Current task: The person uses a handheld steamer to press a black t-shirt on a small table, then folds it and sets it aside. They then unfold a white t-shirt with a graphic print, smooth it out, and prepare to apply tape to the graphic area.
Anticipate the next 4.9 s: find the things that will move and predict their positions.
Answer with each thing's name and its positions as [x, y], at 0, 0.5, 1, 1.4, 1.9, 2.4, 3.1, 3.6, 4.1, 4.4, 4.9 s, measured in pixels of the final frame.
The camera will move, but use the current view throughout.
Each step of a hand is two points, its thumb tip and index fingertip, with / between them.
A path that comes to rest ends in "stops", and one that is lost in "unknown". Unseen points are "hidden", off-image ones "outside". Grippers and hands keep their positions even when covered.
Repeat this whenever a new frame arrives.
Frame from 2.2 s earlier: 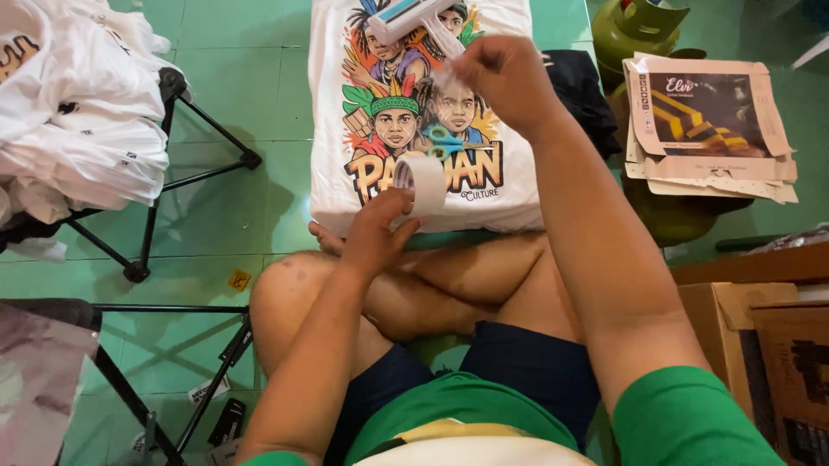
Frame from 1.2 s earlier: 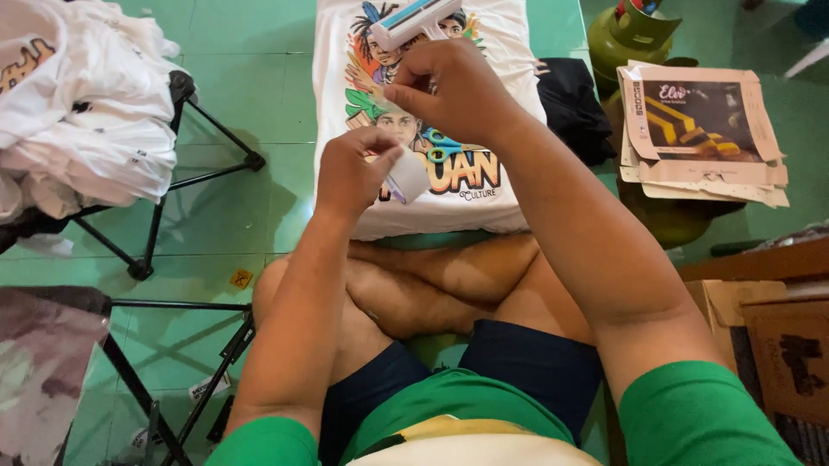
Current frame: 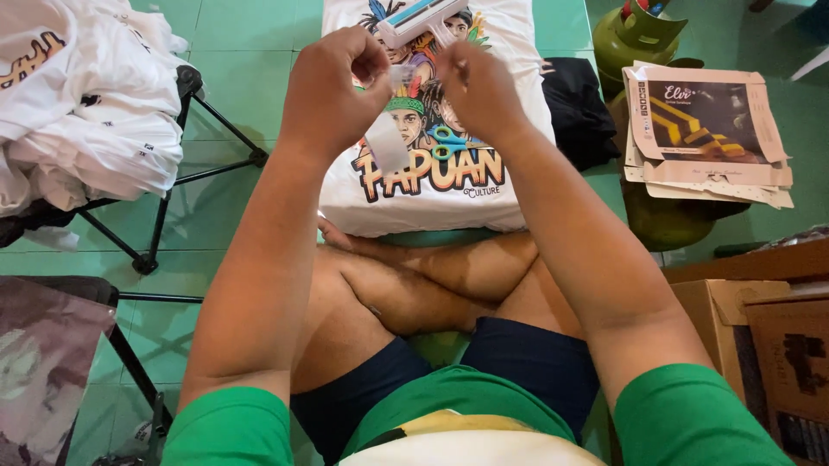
roll of clear tape: [387, 142] [393, 155] [381, 140] [388, 155] [391, 160] stops
small blue scissors: [449, 140] [449, 140] [449, 140] [449, 140] [449, 140] [449, 140] [449, 140] [432, 136] [470, 104] [515, 145] [512, 188]
left hand: [382, 78]/[381, 77] [379, 80]/[377, 74] [388, 80]/[380, 80] [378, 68]/[371, 74] [375, 65]/[370, 72] [376, 62]/[372, 69] [398, 74]/[387, 75] [398, 73]/[388, 76] [391, 72]/[384, 75] [395, 71]/[386, 73] [401, 75]/[392, 78]
right hand: [441, 64]/[438, 78] [434, 136]/[428, 126] [383, 154]/[388, 164] [384, 154]/[398, 173] [389, 162]/[412, 182] [393, 162]/[421, 181] [444, 152]/[439, 133] [441, 148]/[433, 130] [477, 106]/[468, 95] [531, 130]/[526, 132] [536, 197]/[519, 176]

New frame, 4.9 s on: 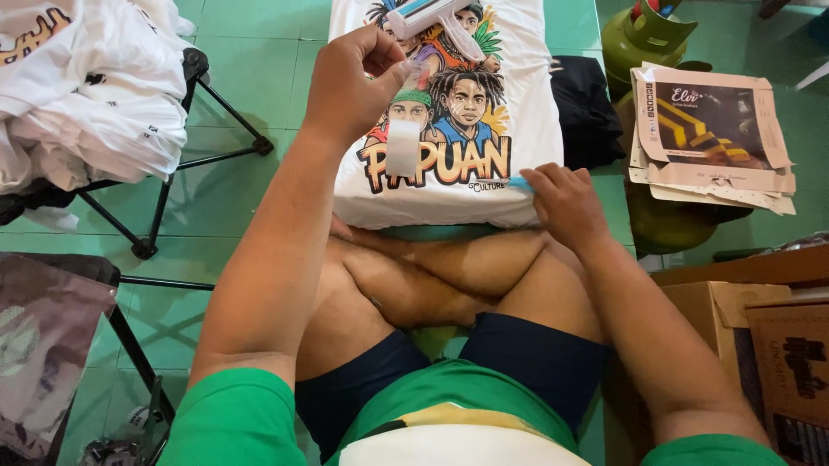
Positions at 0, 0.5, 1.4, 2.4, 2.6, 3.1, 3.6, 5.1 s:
small blue scissors: [519, 183] [519, 193] [457, 144] [442, 140] [443, 140] [447, 139] [446, 142] [450, 110]
left hand: [411, 65]/[401, 67] [410, 67]/[401, 67] [424, 72]/[403, 74] [423, 77]/[401, 80] [419, 73]/[399, 76] [417, 73]/[401, 75] [399, 67]/[391, 70] [340, 55]/[332, 61]
right hand: [540, 195]/[524, 173] [538, 197]/[524, 192] [464, 170]/[459, 140] [453, 158]/[446, 130] [456, 157]/[448, 131] [463, 151]/[451, 132] [465, 161]/[452, 134] [460, 128]/[471, 110]

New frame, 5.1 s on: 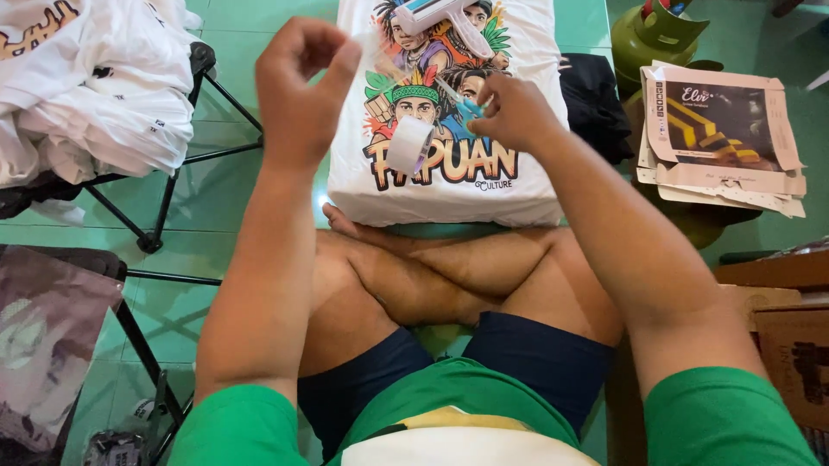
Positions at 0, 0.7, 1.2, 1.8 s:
small blue scissors: [464, 106] [475, 66] [564, 69] outside
left hand: [353, 49]/[345, 55] [457, 247]/[452, 246] [454, 240]/[451, 239] [474, 253]/[468, 252]
right hand: [469, 125]/[481, 107] [481, 83]/[483, 72] [559, 92]/[562, 87] [521, 15]/[524, 17]

